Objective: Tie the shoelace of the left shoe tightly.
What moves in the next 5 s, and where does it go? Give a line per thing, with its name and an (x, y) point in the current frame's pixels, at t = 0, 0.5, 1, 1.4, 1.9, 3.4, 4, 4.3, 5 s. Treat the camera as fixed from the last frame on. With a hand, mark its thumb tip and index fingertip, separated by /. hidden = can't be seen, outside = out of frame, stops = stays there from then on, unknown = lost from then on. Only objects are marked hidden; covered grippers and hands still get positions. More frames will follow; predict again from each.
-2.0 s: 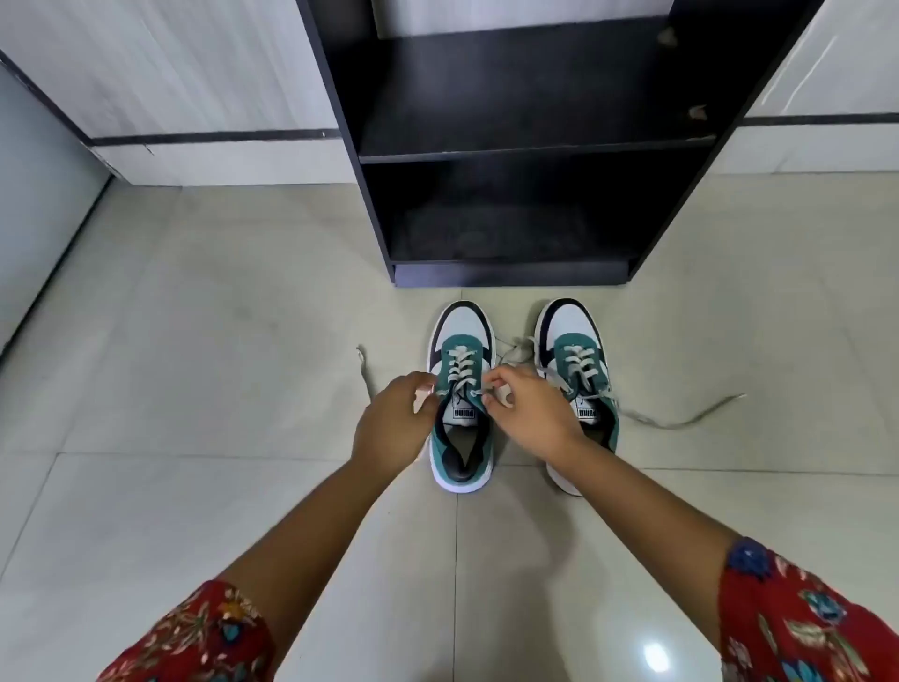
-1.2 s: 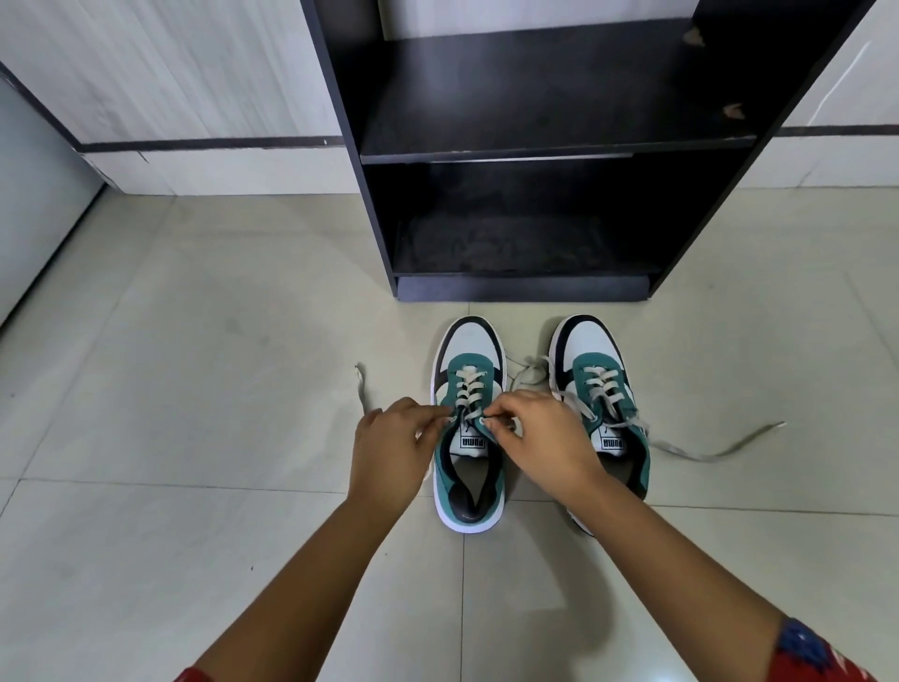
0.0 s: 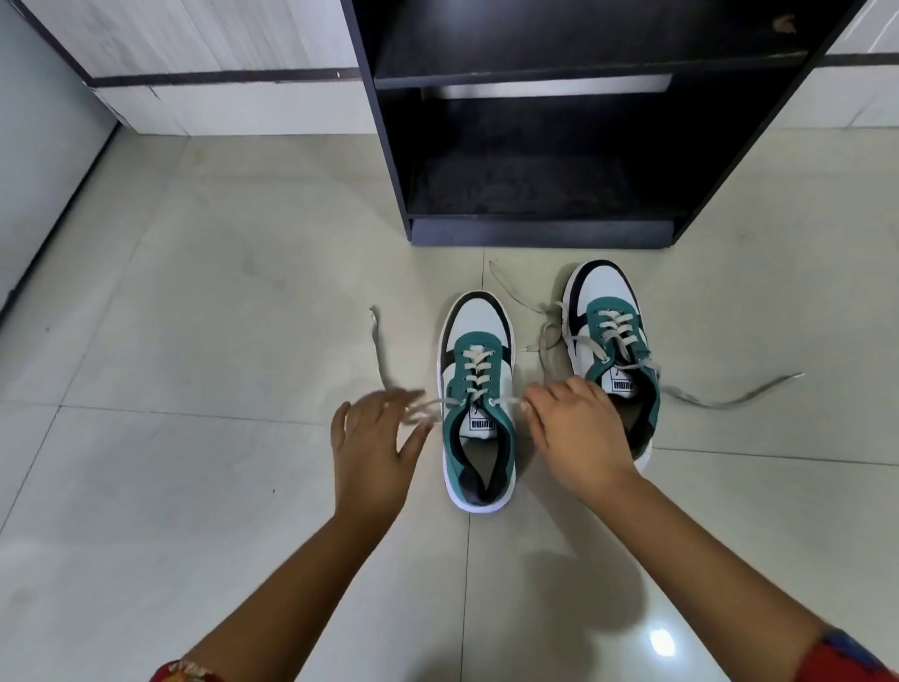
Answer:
left hand: (423, 417)/(422, 403) (446, 381)/(471, 383) (438, 383)/(451, 402) (456, 349)/(489, 349) (454, 361)/(467, 348) (378, 376)/(379, 393) (443, 418)/(441, 414) (426, 417)/(427, 400) (439, 410)/(446, 406)
right hand: (528, 403)/(530, 407) (504, 376)/(493, 387) (523, 382)/(519, 400) (457, 385)/(468, 415) (480, 399)/(499, 411) (575, 389)/(623, 420) (493, 419)/(506, 415) (541, 422)/(542, 410) (509, 396)/(509, 400)

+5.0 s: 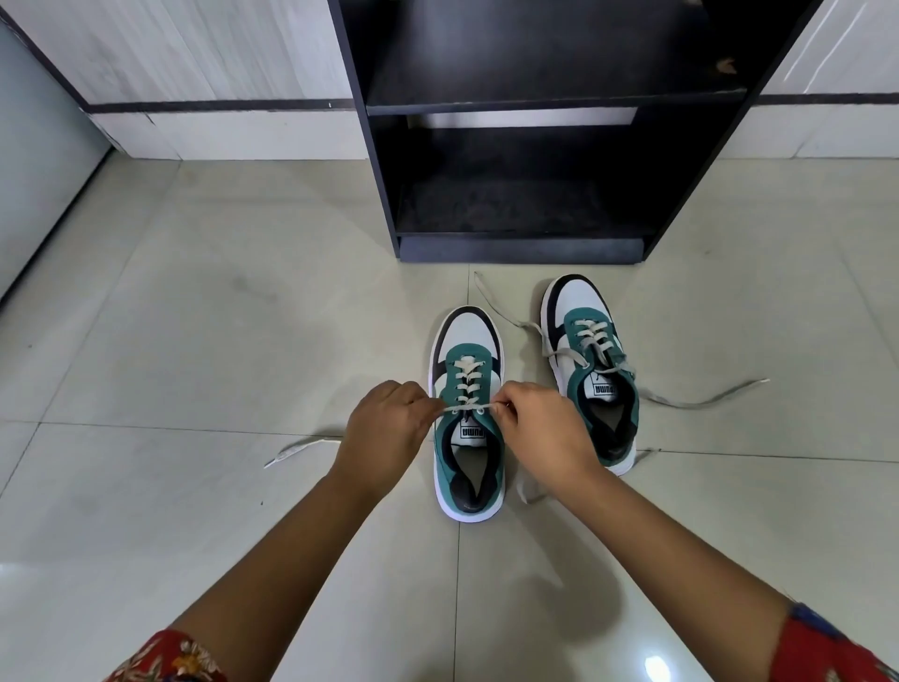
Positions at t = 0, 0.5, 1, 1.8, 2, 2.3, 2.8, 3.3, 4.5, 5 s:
left hand: (429, 414)/(435, 410) (427, 414)/(424, 420) (414, 376)/(431, 401) (469, 366)/(467, 350) (471, 373)/(476, 367) (467, 365)/(461, 365) (445, 388)/(455, 375) (462, 377)/(442, 380) (365, 393)/(372, 394) (474, 442)/(428, 399)
right hand: (496, 398)/(496, 403) (506, 415)/(508, 429) (510, 388)/(504, 411) (485, 372)/(493, 357) (482, 375)/(481, 360) (485, 361)/(482, 363) (485, 356)/(472, 368) (473, 389)/(475, 405) (531, 416)/(538, 432) (480, 466)/(506, 409)

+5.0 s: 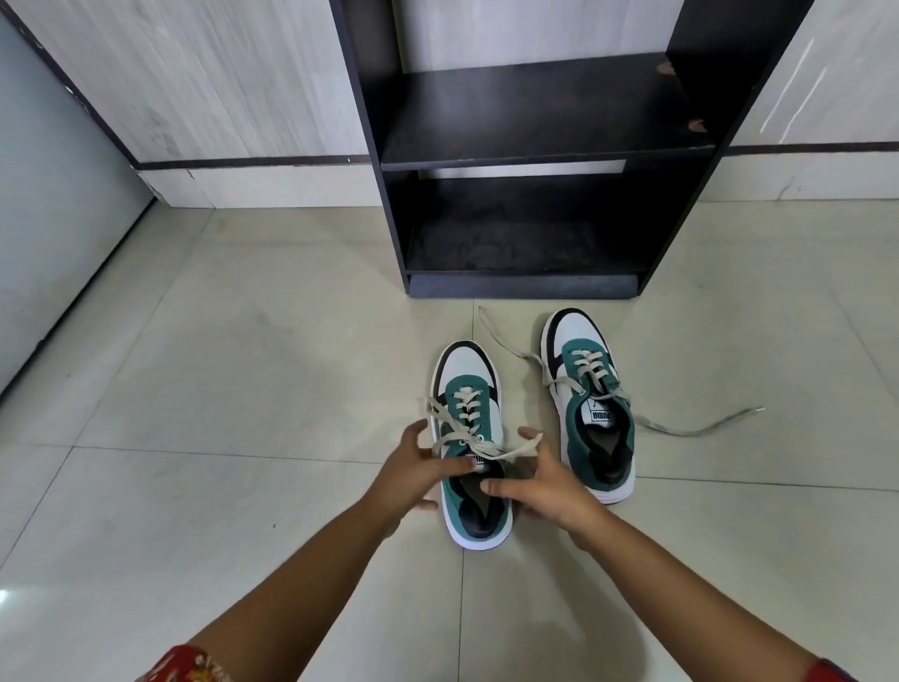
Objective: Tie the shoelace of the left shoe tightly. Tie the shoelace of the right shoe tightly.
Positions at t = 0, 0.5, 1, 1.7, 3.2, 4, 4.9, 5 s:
teal, white and black sneaker: (471, 443) (430, 434) (429, 425) stops
teal, white and black sneaker: (590, 405) (590, 405) (592, 407) (580, 457) stops
left hand: (476, 463)/(433, 424) (419, 462)/(400, 415) (511, 430)/(530, 407) (557, 446)/(573, 425) (534, 440)/(522, 436) (568, 435)/(540, 478) (526, 431)/(545, 444) (529, 430)/(548, 443)
right hand: (482, 486)/(507, 433) (450, 460)/(448, 439) (598, 435)/(638, 394) (618, 463)/(609, 442) (659, 451)/(664, 459) (619, 448)/(622, 452) (622, 459)/(626, 463) (622, 456)/(626, 459)

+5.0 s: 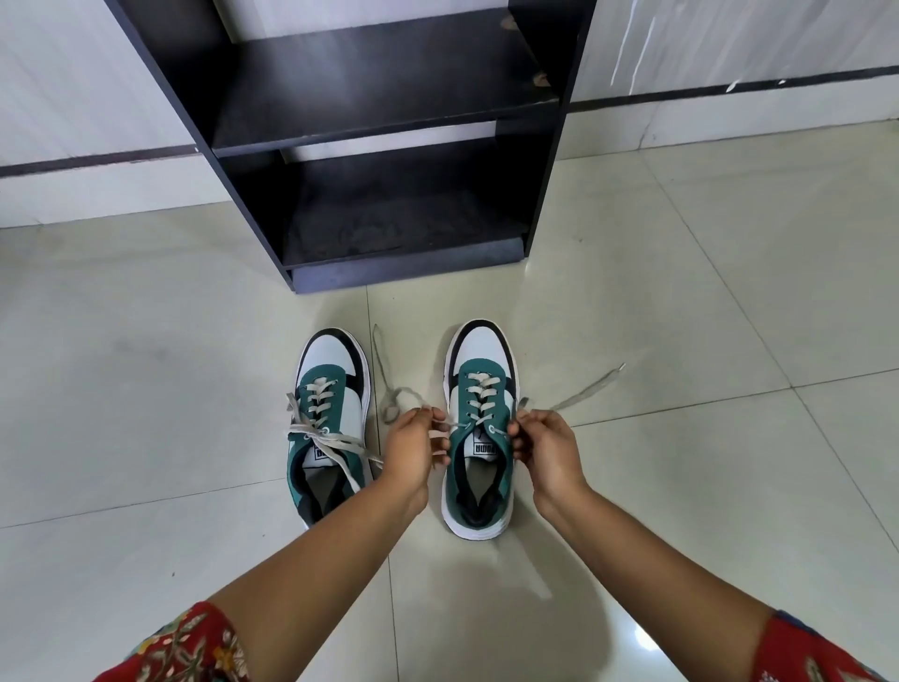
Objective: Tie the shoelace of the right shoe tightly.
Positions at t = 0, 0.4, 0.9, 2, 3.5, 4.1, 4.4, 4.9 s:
left hand: (429, 410)/(447, 420) (480, 411)/(485, 419) (463, 390)/(458, 404) (433, 425)/(452, 405) (442, 426)/(444, 430) (421, 394)/(444, 414) (433, 370)/(457, 386) (471, 394)/(473, 373)
right hand: (519, 416)/(521, 420) (488, 404)/(482, 412) (484, 427)/(474, 388) (513, 421)/(509, 416) (519, 431)/(524, 445) (528, 394)/(527, 424) (511, 378)/(491, 383) (489, 399)/(497, 388)

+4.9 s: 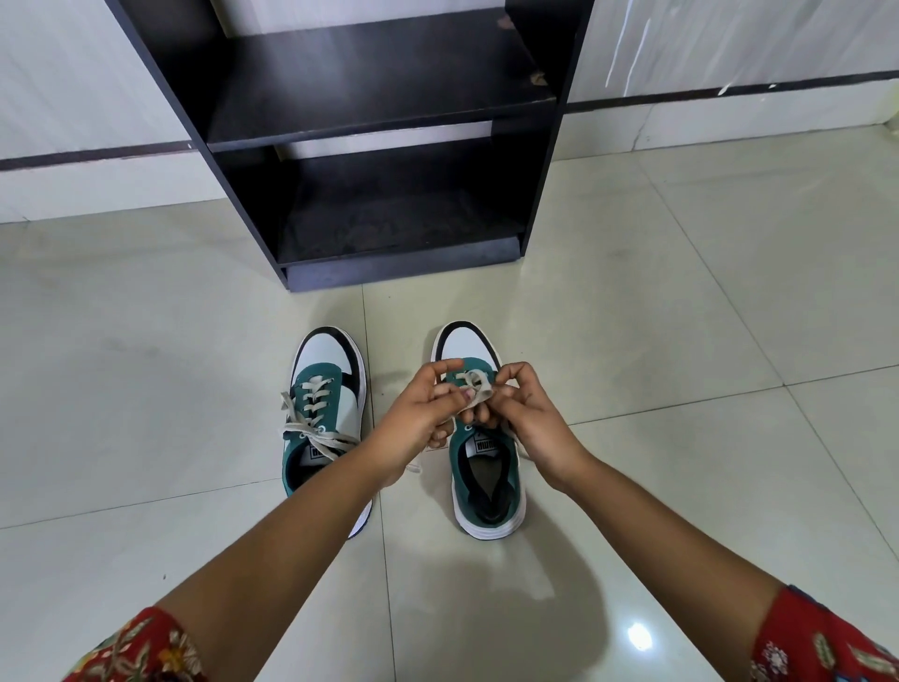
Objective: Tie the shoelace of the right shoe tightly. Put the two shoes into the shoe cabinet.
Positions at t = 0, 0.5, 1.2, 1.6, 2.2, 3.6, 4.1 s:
teal, white and black sneaker: (324, 427) (324, 427) (324, 427) (324, 427) (324, 427) (323, 432) (346, 414)
teal, white and black sneaker: (479, 429) (478, 430) (479, 428) (480, 429) (480, 429) (474, 431) (469, 395)
left hand: (469, 391)/(471, 370) (465, 389)/(466, 392) (461, 396)/(462, 394) (472, 396)/(452, 393) (414, 407)/(416, 406) (364, 534)/(324, 467) (362, 487)/(325, 506)
right hand: (487, 397)/(495, 385) (478, 387)/(476, 389) (499, 361)/(494, 394) (476, 408)/(498, 427) (540, 393)/(551, 411) (501, 515)/(491, 471) (485, 478)/(506, 466)

